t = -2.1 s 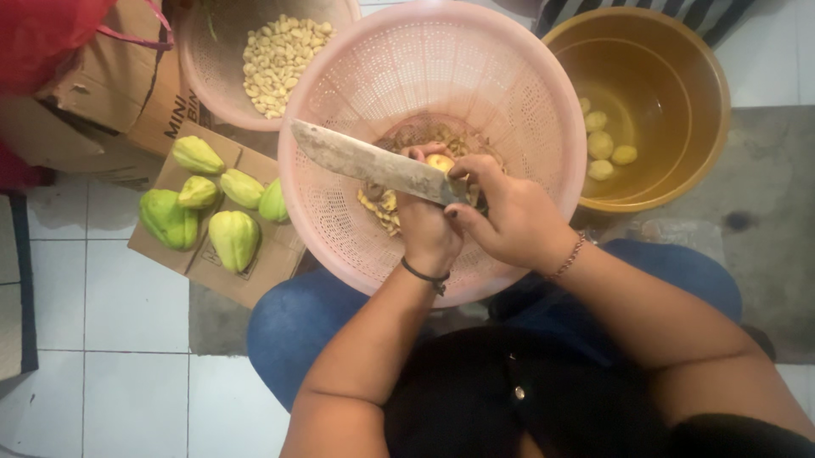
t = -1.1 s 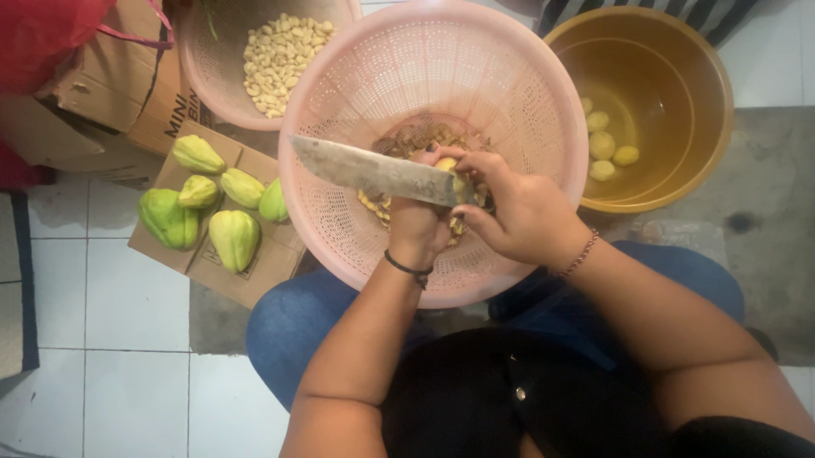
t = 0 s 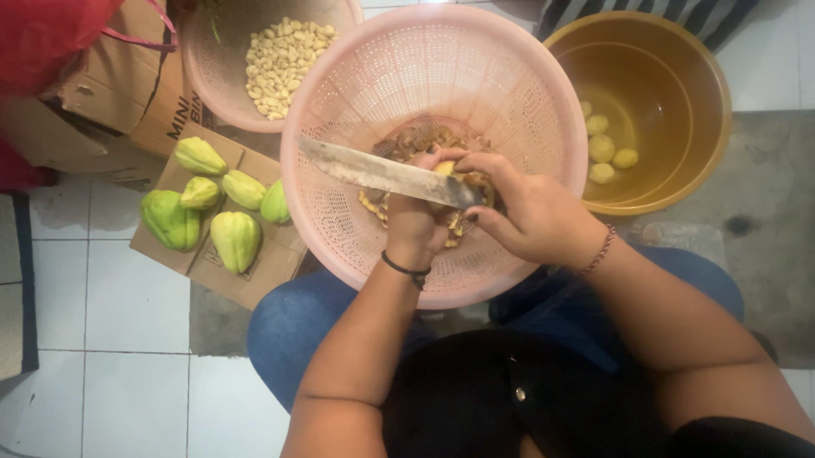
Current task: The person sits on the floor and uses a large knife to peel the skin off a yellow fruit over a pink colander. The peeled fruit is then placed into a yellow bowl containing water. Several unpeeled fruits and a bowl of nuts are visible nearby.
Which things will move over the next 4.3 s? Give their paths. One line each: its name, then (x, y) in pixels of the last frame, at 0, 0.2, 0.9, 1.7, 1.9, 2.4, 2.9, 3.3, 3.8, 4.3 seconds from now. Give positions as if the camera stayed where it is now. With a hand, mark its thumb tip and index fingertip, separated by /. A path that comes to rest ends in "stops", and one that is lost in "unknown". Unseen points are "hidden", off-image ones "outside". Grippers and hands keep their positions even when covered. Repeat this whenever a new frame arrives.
large steel knife: (401, 179) (399, 175) (456, 92) (392, 182) (391, 181) (388, 182) (393, 173) (395, 159) (392, 165) (408, 133)
partly peeled yellow potato-like fruit: (444, 179) (443, 182) (432, 171) (425, 162) (427, 164) (431, 166) (433, 167) (438, 168) (441, 176) (444, 191)
left hand: (429, 155)/(454, 153) (430, 154)/(453, 154) (395, 136)/(437, 136) (377, 144)/(416, 143) (384, 147)/(417, 146) (395, 145)/(423, 146) (404, 151)/(429, 151) (410, 156)/(435, 148) (401, 159)/(425, 161) (405, 155)/(430, 151)
right hand: (474, 215)/(468, 164) (471, 214)/(467, 163) (499, 161)/(479, 147) (452, 219)/(451, 167) (453, 217)/(452, 170) (455, 220)/(457, 174) (456, 213)/(461, 167) (455, 205)/(460, 163) (451, 210)/(458, 164) (464, 186)/(463, 159)

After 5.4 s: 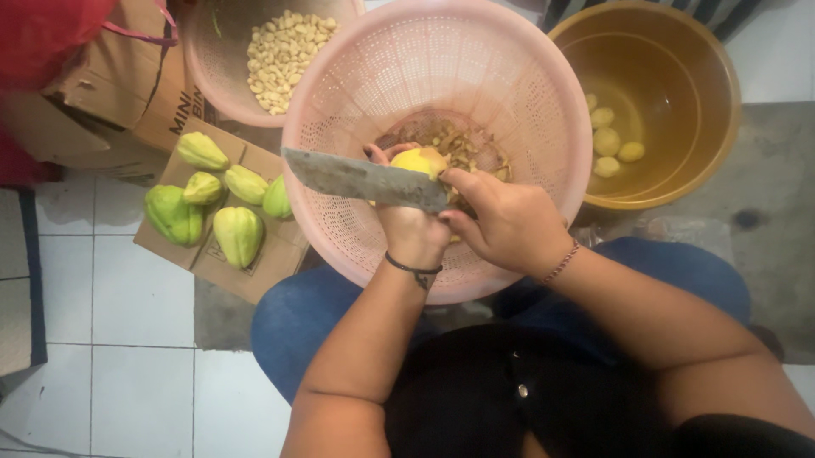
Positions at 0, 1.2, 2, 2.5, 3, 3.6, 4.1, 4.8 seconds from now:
large steel knife: (385, 184) (385, 188) (385, 173) (386, 176) (397, 158) (389, 189) stops
partly peeled yellow potato-like fruit: (419, 168) (416, 167) (427, 168) (426, 170) (437, 188) (418, 160) (419, 165) (419, 167)
left hand: (364, 152)/(403, 152) (359, 148)/(400, 148) (382, 149)/(415, 151) (383, 150)/(406, 151) (405, 153)/(416, 148) (359, 142)/(396, 143) (361, 144)/(401, 149) (365, 146)/(405, 148)
right hand: (444, 219)/(447, 175) (449, 222)/(447, 169) (452, 211)/(457, 168) (454, 214)/(459, 166) (466, 204)/(468, 158) (455, 219)/(452, 162) (447, 223)/(444, 167) (449, 223)/(452, 171)

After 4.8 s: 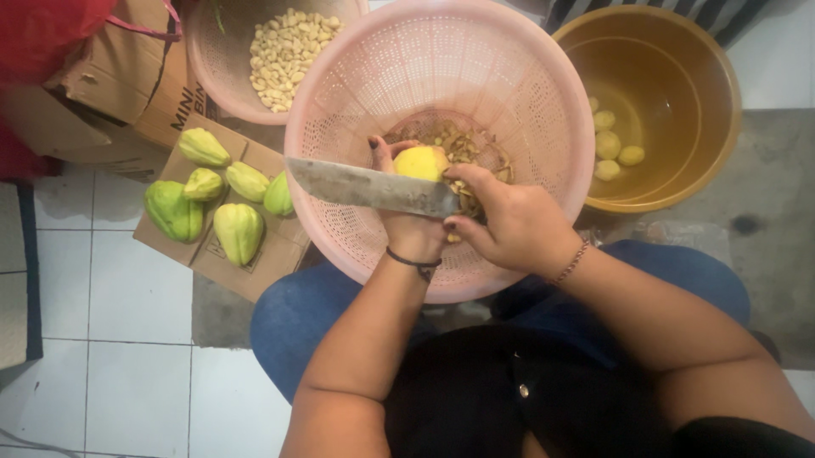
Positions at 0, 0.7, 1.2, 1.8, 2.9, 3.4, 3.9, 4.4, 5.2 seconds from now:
large steel knife: (387, 191) (387, 175) (395, 157) (413, 133) (387, 171) (401, 145) (391, 177) (384, 168) (411, 127)
partly peeled yellow potato-like fruit: (422, 167) (424, 163) (434, 176) (422, 168) (426, 163) (433, 182) (420, 159) (426, 161) (437, 173)
left hand: (368, 145)/(408, 148) (375, 144)/(404, 143) (394, 150)/(418, 144) (380, 140)/(406, 142) (377, 146)/(406, 147) (394, 150)/(419, 144) (371, 141)/(402, 142) (376, 144)/(402, 146) (402, 135)/(428, 134)
right hand: (451, 223)/(454, 171) (456, 213)/(461, 164) (460, 205)/(465, 158) (473, 190)/(467, 145) (455, 211)/(464, 160) (464, 199)/(471, 155) (459, 212)/(458, 157) (455, 209)/(462, 160) (470, 185)/(472, 156)

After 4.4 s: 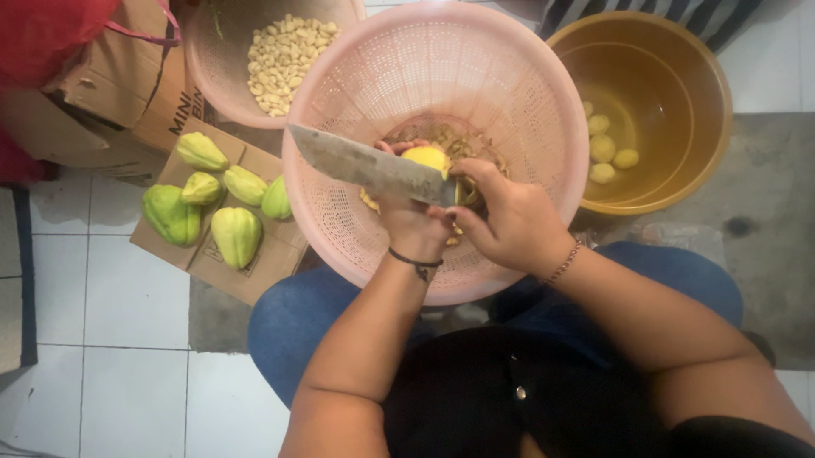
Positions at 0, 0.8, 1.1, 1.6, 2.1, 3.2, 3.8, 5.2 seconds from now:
large steel knife: (385, 172) (411, 132) (390, 185) (384, 186) (387, 185) (399, 166) (422, 118) (396, 174)
partly peeled yellow potato-like fruit: (425, 165) (436, 177) (439, 165) (438, 167) (439, 168) (449, 186) (445, 176) (442, 170)
left hand: (376, 149)/(402, 151) (401, 140)/(427, 139) (406, 135)/(440, 140) (421, 133)/(440, 132) (423, 134)/(427, 150) (439, 155)/(448, 156) (427, 144)/(445, 147) (425, 150)/(445, 152)
right hand: (454, 213)/(461, 164) (469, 189)/(471, 161) (454, 210)/(461, 168) (451, 215)/(459, 171) (455, 213)/(462, 171) (470, 203)/(475, 155) (481, 185)/(473, 159) (460, 208)/(465, 164)

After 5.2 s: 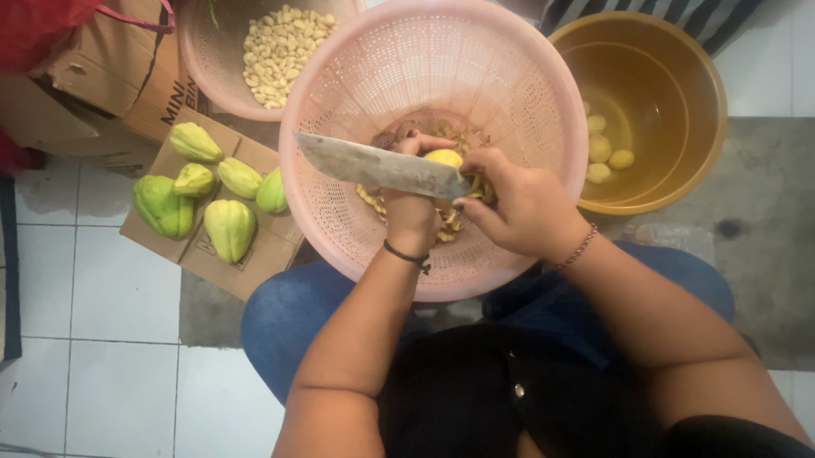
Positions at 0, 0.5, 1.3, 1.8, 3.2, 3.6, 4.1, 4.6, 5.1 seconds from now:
large steel knife: (397, 170) (403, 150) (385, 184) (389, 169) (386, 177) (389, 163) (397, 151) (395, 167) (396, 163)
partly peeled yellow potato-like fruit: (443, 167) (449, 193) (426, 161) (435, 164) (431, 152) (441, 155) (448, 183) (437, 158) (446, 165)
left hand: (426, 146)/(446, 148) (441, 156)/(451, 155) (396, 134)/(413, 141) (411, 141)/(427, 148) (408, 126)/(428, 128) (424, 134)/(434, 131) (442, 143)/(453, 148) (417, 137)/(441, 135) (440, 142)/(453, 144)
right hand: (461, 206)/(467, 161) (470, 191)/(474, 153) (448, 216)/(448, 164) (446, 205)/(455, 162) (449, 210)/(447, 158) (449, 199)/(455, 160) (459, 193)/(462, 147) (465, 204)/(460, 148) (466, 196)/(466, 151)

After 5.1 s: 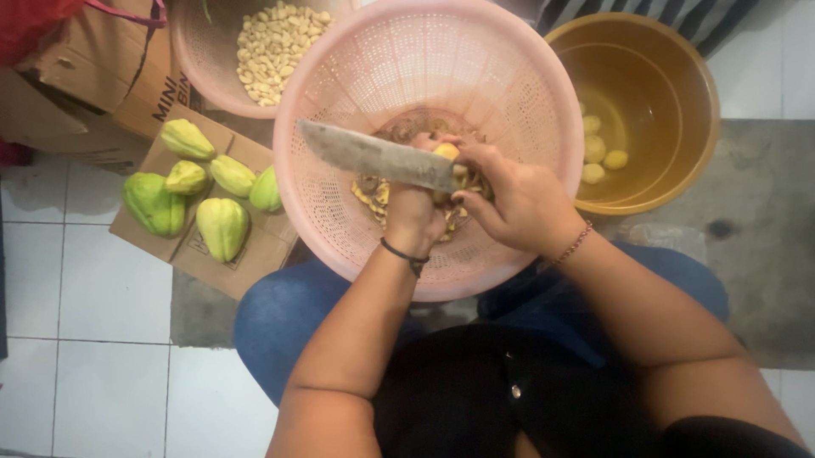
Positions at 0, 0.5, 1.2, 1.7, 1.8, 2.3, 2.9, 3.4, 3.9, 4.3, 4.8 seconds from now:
large steel knife: (393, 162) (392, 169) (398, 160) (404, 149) (391, 170) (389, 169) (393, 153) (396, 154) (412, 143) (398, 161) (443, 95)
partly peeled yellow potato-like fruit: (443, 164) (440, 160) (443, 188) (432, 144) (429, 146) (433, 150) (441, 153) (446, 160) (443, 164) (444, 157) (451, 170)
left hand: (437, 141)/(451, 144) (431, 137)/(428, 143) (441, 150)/(449, 153) (409, 126)/(424, 126) (406, 122)/(416, 125) (412, 131)/(418, 136) (423, 137)/(426, 134) (429, 137)/(438, 136) (429, 138)/(443, 132) (430, 137)/(443, 133) (438, 142)/(454, 140)
right hand: (463, 195)/(464, 151) (464, 204)/(463, 147) (473, 199)/(478, 151) (471, 191)/(467, 135) (461, 203)/(458, 144) (453, 204)/(453, 153) (460, 198)/(462, 148) (465, 196)/(469, 148) (483, 187)/(480, 132) (471, 202)/(466, 141) (491, 166)/(483, 136)

